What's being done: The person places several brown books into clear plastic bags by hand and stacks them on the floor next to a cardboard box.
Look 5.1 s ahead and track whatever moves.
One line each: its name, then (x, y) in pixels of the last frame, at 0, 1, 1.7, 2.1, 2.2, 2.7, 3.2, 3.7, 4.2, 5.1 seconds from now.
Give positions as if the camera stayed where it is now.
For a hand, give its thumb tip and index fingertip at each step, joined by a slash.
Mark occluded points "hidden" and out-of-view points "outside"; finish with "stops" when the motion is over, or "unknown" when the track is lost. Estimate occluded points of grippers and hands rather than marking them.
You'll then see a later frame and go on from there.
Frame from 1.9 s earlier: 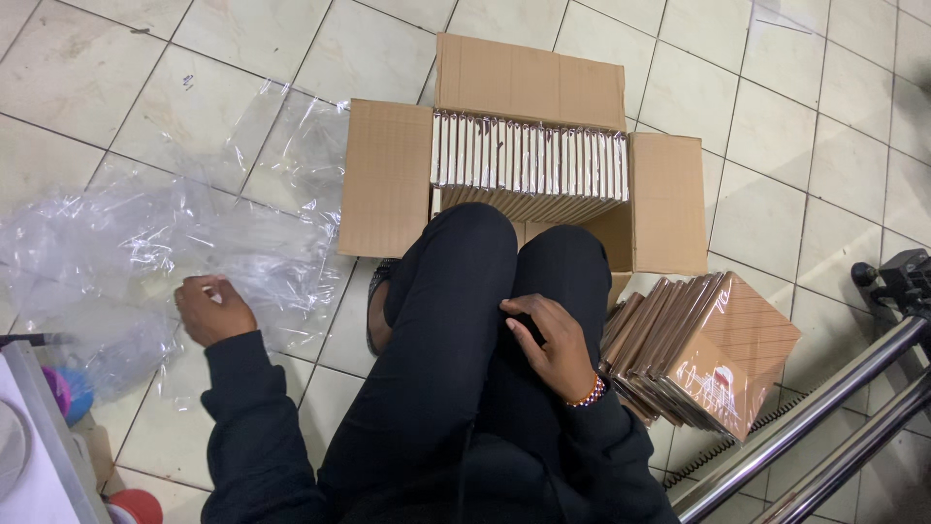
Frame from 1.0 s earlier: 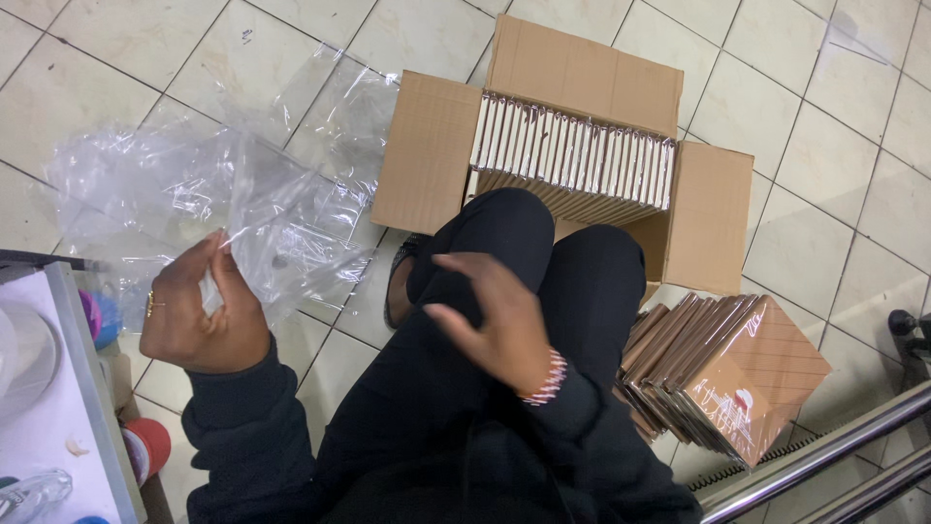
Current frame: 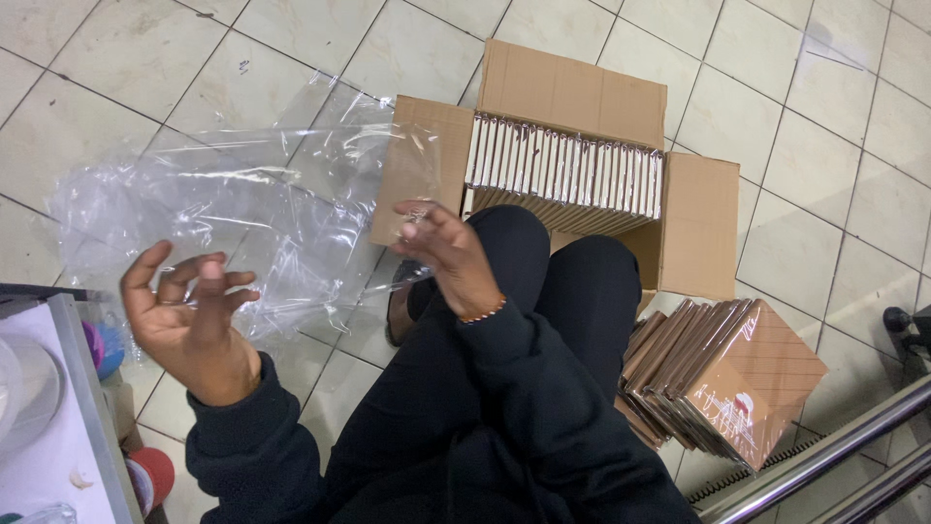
clear plastic bag: (298, 218) (505, 320) (578, 326) (496, 216) (465, 159) (476, 169) (480, 168) (495, 159) (465, 130) (540, 249)
brown book: (467, 204) (467, 204) (467, 204) (467, 204) (467, 204) (464, 228) (485, 218) (714, 178) (575, 351) (571, 374)
left hand: (218, 261)/(171, 249) (383, 232)/(398, 233) (473, 280)/(474, 233) (383, 216)/(380, 222) (364, 208)/(362, 217) (413, 229)/(417, 233) (432, 227)/(436, 229) (439, 237)/(447, 236) (424, 224)/(413, 220) (541, 291)/(547, 277)
right hand: (408, 231)/(401, 215) (624, 348)/(598, 340) (678, 336)/(673, 335) (697, 306)/(682, 285) (678, 257)/(679, 242) (459, 233)/(478, 233) (485, 239)/(488, 240) (698, 231)/(730, 251) (582, 381)/(603, 349) (635, 399)/(632, 370)

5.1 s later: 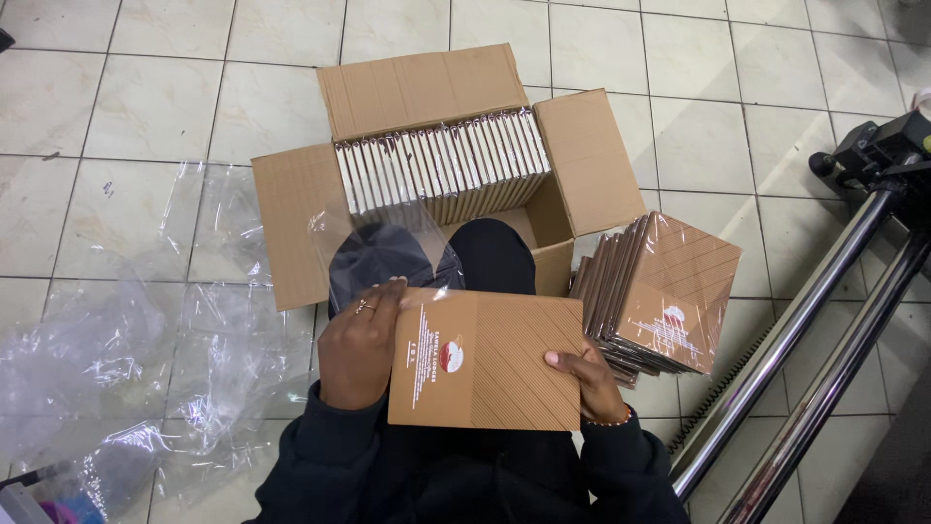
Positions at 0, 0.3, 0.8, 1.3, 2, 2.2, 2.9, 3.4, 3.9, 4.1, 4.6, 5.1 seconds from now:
clear plastic bag: (386, 262) (389, 253) (407, 242) (411, 230) (424, 221) (421, 228) (407, 237) (370, 236) (363, 220) (366, 205) (365, 231) (432, 295)
brown book: (486, 360) (492, 332) (485, 320) (477, 317) (464, 312) (462, 314) (470, 313) (473, 326) (465, 315) (458, 311) (441, 311) (435, 301)
left hand: (404, 301)/(406, 285) (400, 313)/(411, 291) (374, 306)/(376, 297) (397, 322)/(399, 320) (361, 295)/(355, 281) (384, 285)/(373, 252) (387, 261)/(392, 258) (386, 307)/(398, 294) (408, 320)/(419, 304) (405, 307)/(418, 285) (440, 301)/(447, 290) (490, 362)/(497, 349)
right hand: (550, 358)/(543, 330) (551, 347)/(553, 329) (548, 348)/(550, 331) (529, 353)/(540, 327) (506, 357)/(522, 328) (503, 356)/(521, 330) (512, 352)/(529, 327) (525, 359)/(530, 327) (514, 359)/(526, 324) (497, 368)/(512, 333) (473, 384)/(489, 345) (479, 397)/(479, 354)

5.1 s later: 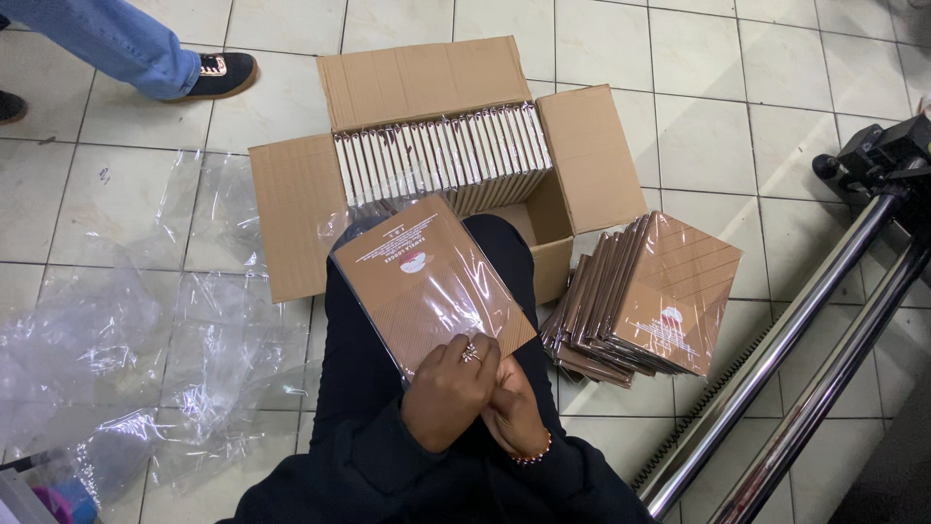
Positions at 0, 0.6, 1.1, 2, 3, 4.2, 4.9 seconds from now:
clear plastic bag: (429, 288) (509, 253) (412, 290) (432, 272) (428, 272) (408, 288) (405, 284)
brown book: (432, 294) (509, 249) (412, 290) (432, 268) (428, 268) (408, 288) (405, 284)
left hand: (486, 357)/(493, 344) (502, 373)/(505, 368) (449, 410)/(446, 409) (435, 374)/(424, 363) (380, 371)/(391, 372) (363, 385)/(372, 386) (352, 374)/(361, 374)
right hand: (475, 392)/(475, 348) (492, 349)/(493, 353) (430, 386)/(417, 329) (462, 397)/(456, 373) (500, 349)/(494, 355) (496, 363)/(489, 369) (473, 370)/(495, 338)

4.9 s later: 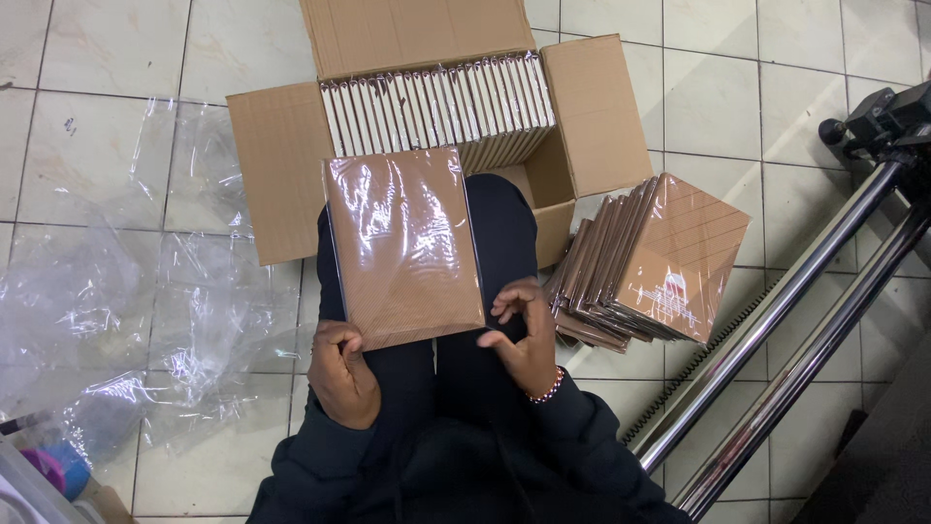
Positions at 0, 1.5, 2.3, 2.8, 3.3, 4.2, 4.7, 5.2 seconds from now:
clear plastic bag: (403, 247) (413, 230) (563, 151) (543, 165) (550, 151) stops
brown book: (403, 247) (413, 230) (563, 151) (543, 165) (550, 151) stops
plastic-wrapped brown book: (682, 258) (682, 258) (682, 258) (682, 258) (682, 258) (682, 258) (680, 255) (678, 280)
left hand: (349, 340)/(358, 340) (431, 302)/(449, 281) (563, 130)/(558, 140) (518, 141)/(494, 121) (566, 173)/(529, 153) (567, 154)/(533, 153) (562, 161)/(547, 162) (561, 160)/(551, 163)
right hand: (476, 337)/(498, 305) (493, 283)/(501, 277) (633, 252)/(650, 235) (615, 248)/(623, 232) (604, 244)/(605, 239) (684, 243)/(695, 241) (688, 225)/(743, 204) (715, 229)/(746, 227)

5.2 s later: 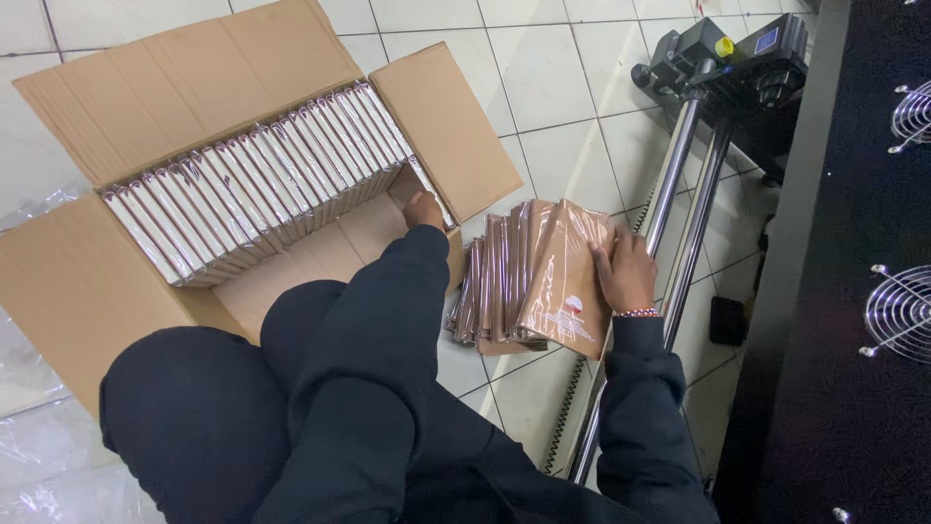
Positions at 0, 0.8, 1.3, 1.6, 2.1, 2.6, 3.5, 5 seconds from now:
plastic-wrapped brown book: (570, 279) (567, 302) (478, 178) (478, 157) (430, 194) stops
left hand: (428, 192)/(418, 194) (422, 195)/(419, 200) (386, 197)/(413, 202) (388, 190)/(422, 192) (396, 202)/(411, 205) (416, 185)/(410, 202) (417, 181)/(396, 191) (443, 176)/(403, 188)
right hand: (591, 244)/(614, 229) (634, 302)/(627, 293) (535, 186)/(540, 179) (526, 174)/(538, 163) (445, 218)/(447, 193) (440, 271)/(438, 247) (543, 231)/(563, 193) (531, 246)/(554, 214)

